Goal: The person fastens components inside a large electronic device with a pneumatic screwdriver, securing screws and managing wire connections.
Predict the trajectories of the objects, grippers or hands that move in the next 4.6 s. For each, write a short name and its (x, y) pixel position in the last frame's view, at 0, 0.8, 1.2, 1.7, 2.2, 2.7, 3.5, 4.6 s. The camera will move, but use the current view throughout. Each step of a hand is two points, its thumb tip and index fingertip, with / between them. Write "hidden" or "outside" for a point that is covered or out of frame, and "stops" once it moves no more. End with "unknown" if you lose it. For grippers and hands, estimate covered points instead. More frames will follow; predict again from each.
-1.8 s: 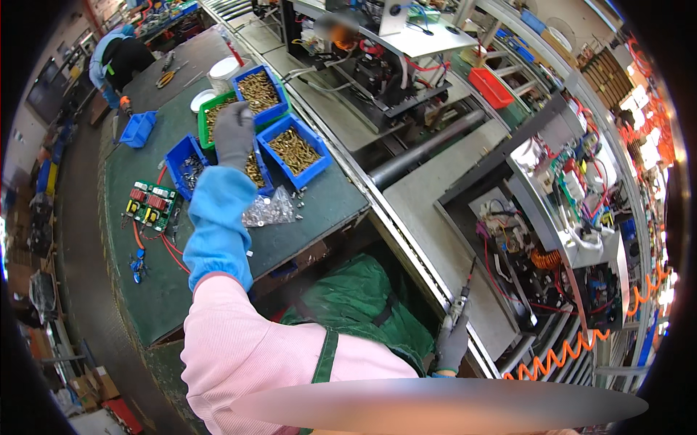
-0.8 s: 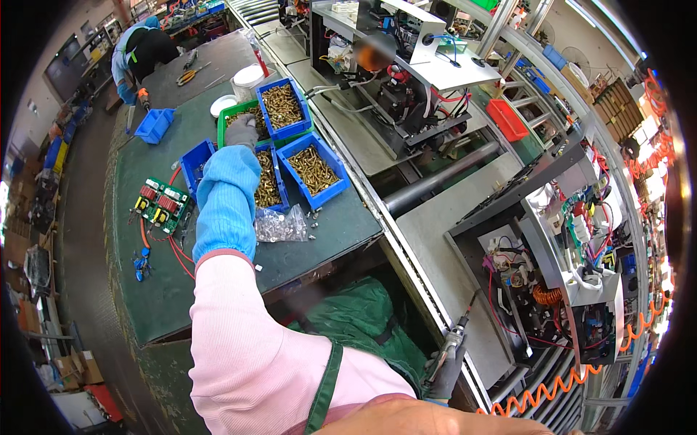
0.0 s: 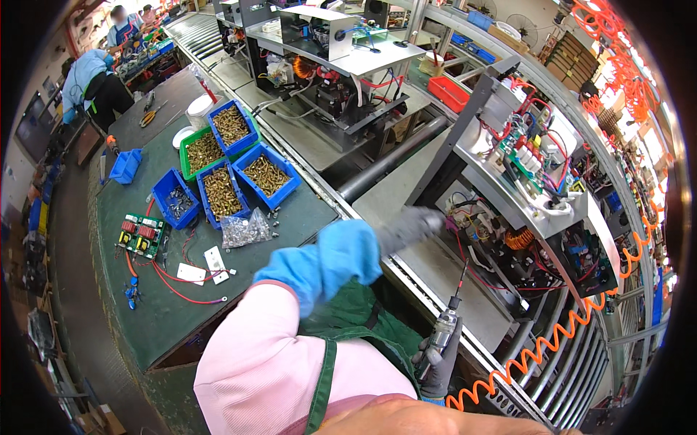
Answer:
pneumatic screwdriver: (442, 331) (449, 346) (453, 347) (463, 355) (514, 371) (537, 364) (569, 357) (579, 350)
orange coiled air hose: (561, 328) (561, 328) (561, 328) (561, 328) (595, 334) (606, 331) (619, 312) (622, 299)
left hand: (432, 228)/(443, 221) (484, 259)/(483, 273) (495, 268)/(486, 280) (514, 281)/(505, 294) (564, 301)/(570, 287) (574, 302)/(580, 284) (571, 305)/(570, 300) (510, 278)/(504, 283)
right hand: (431, 352)/(458, 321) (432, 365)/(463, 336) (437, 368)/(464, 338) (448, 375)/(472, 344) (500, 392)/(527, 364) (523, 383)/(551, 353) (558, 365)/(579, 335) (579, 354)/(592, 328)

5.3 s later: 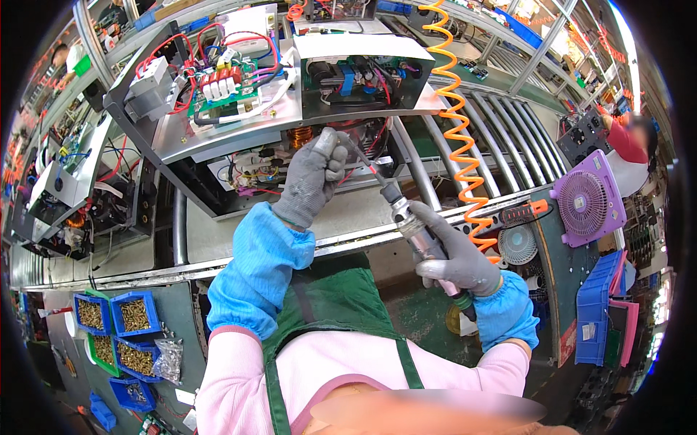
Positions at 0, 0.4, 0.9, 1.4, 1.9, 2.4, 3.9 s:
pneumatic screwdriver: (416, 233) (413, 233) (421, 231) (456, 223) (454, 211) (442, 201) (442, 172)
orange coiled air hose: (457, 125) (478, 134) (463, 134) (476, 118) (480, 113) (473, 113) (469, 95)
left hand: (328, 133)/(343, 138) (344, 126)/(354, 141) (370, 117)/(381, 124) (391, 75)/(385, 81) (402, 104)/(392, 104) (401, 106)/(392, 104) (397, 114)/(385, 101)
right hand: (427, 271)/(414, 209) (423, 273)/(410, 211) (435, 275)/(423, 211) (462, 267)/(462, 199) (461, 247)/(460, 186) (452, 223)/(448, 170) (457, 172)/(443, 134)

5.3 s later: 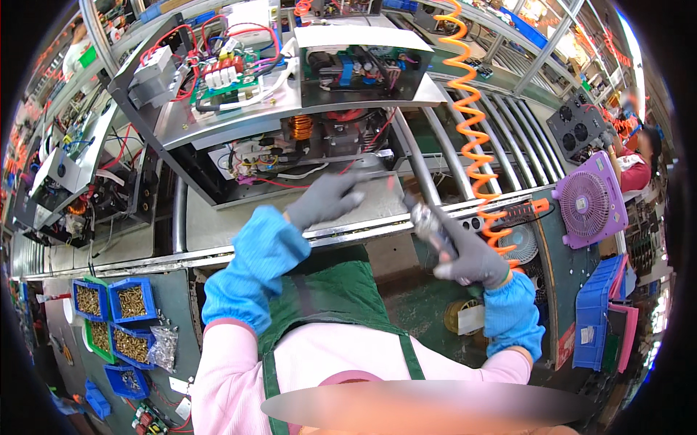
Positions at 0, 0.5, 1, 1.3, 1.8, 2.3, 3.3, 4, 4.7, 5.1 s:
open electronic device with green circuit board: (272, 100) (272, 100) (269, 105) (272, 103) (271, 107) (268, 109) (274, 102) (425, 81) (502, 92) (502, 92)
orange coiled air hose: (470, 125) (433, 66) (433, 66) (433, 66) (433, 66) (433, 66) (507, 50) outside outside outside
left hand: (361, 199)/(367, 179) (304, 220)/(304, 210) (279, 165)/(275, 154) (280, 165)/(285, 163) (269, 160)/(270, 166) (292, 169)/(294, 182) (158, 139)/(167, 128) (370, 91)/(356, 73) (143, 204)/(128, 207) (159, 204)/(140, 208)
right hand: (444, 275)/(434, 214) (437, 223)/(442, 222) (450, 97)/(436, 93) (438, 87)/(433, 84) (432, 89)/(427, 85) (434, 88)/(431, 85) (500, 85)/(524, 81) (596, 189)/(630, 153) (470, 149)/(488, 119) (450, 181)/(459, 153)

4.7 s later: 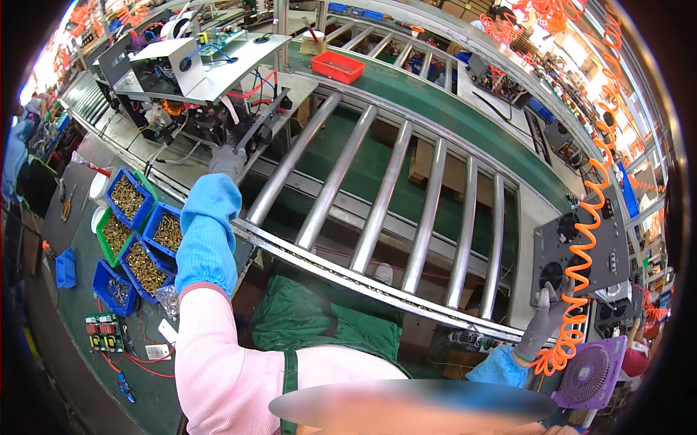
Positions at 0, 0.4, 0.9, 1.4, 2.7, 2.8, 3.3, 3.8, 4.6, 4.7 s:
open electronic device with white modules: (196, 87) (200, 90) (288, 113) (399, 152) stops
red wire with terminals: (142, 368) (142, 368) (142, 368) (142, 368) (87, 317) (63, 285) (284, 318) (483, 240) (474, 227) (474, 229)
left hand: (240, 150)/(223, 142) (256, 162)/(234, 151) (372, 225)/(356, 202) (352, 306)/(360, 285) (62, 327)/(61, 326) (42, 286)/(42, 286) (351, 297)/(356, 295) (497, 251)/(516, 239) (479, 230)/(501, 213) (478, 231)/(501, 215)
right hand: (545, 296)/(570, 279) (514, 309)/(533, 290) (447, 251)/(453, 213) (536, 217)/(535, 205) (542, 221)/(542, 212) (542, 233)/(550, 221) (381, 293)/(382, 258) (541, 265)/(551, 254) (520, 229)/(523, 223) (520, 229)/(523, 223)

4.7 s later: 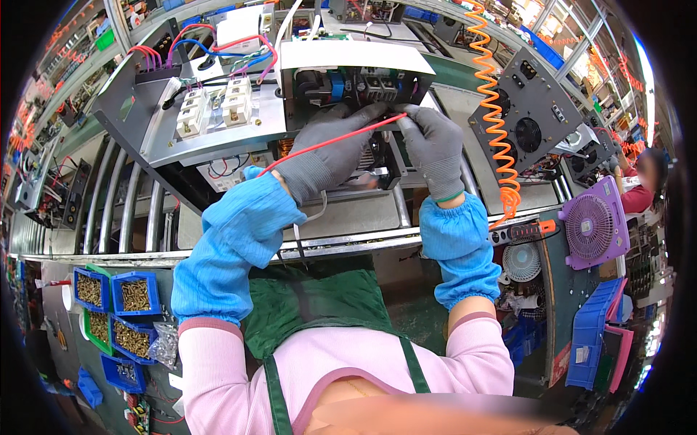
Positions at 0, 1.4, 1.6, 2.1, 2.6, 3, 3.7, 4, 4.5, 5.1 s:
red wire with terminals: (335, 139) (329, 121) (322, 120) (324, 136) (342, 148) (352, 148) (344, 150) (364, 131) (371, 126) (344, 170)
small green circuit board: (138, 414) (138, 414) (138, 414) (138, 414) (138, 414) (138, 414) (137, 420) (139, 416) (135, 432) (143, 428)
left hand: (363, 142)/(380, 114) (379, 129)/(382, 118) (380, 132)/(381, 122) (404, 138)/(402, 123) (140, 351)/(130, 350) (123, 387)/(126, 393) (151, 399)/(134, 401) (158, 405)/(136, 404) (148, 434)/outside (143, 427)/(126, 420)
right hand: (404, 116)/(405, 109) (393, 101)/(401, 83) (396, 100)/(406, 85) (397, 101)/(408, 88) (405, 94)/(417, 83) (412, 97)/(431, 98) (401, 94)/(421, 88) (416, 78)/(429, 75) (424, 75)/(437, 69) (399, 111)/(407, 106)

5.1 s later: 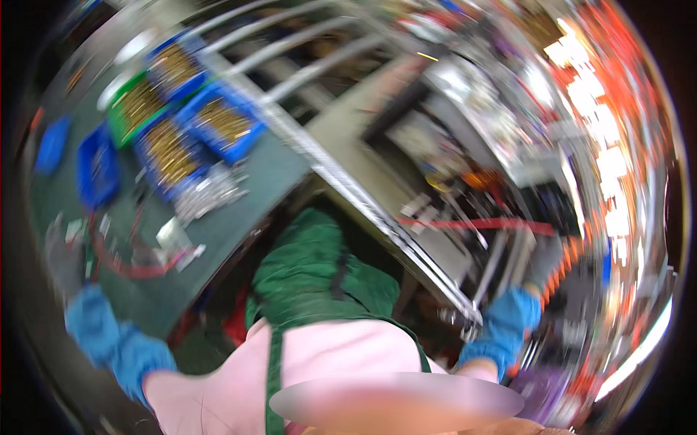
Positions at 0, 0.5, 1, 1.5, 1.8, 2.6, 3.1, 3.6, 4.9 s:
red wire with terminals: (479, 224) (474, 216) (477, 185) (494, 174) (492, 172) (505, 191) (532, 191) (534, 191) (530, 206)
left hand: (79, 237)/(66, 214) (461, 293)/(474, 282) (504, 243)/(503, 236) (471, 152)/(486, 159) (476, 165)/(481, 152) (386, 125)/(381, 87) (378, 163)/(375, 134) (246, 194)/(246, 178) (335, 172)/(339, 156)
right hand: (540, 232)/(544, 233) (542, 232)/(545, 232) (533, 241)/(534, 240) (481, 228)/(481, 229) (482, 222)/(484, 222) (490, 224)/(489, 225) (492, 228)/(487, 228) (479, 227)/(478, 226) (459, 212)/(457, 202)

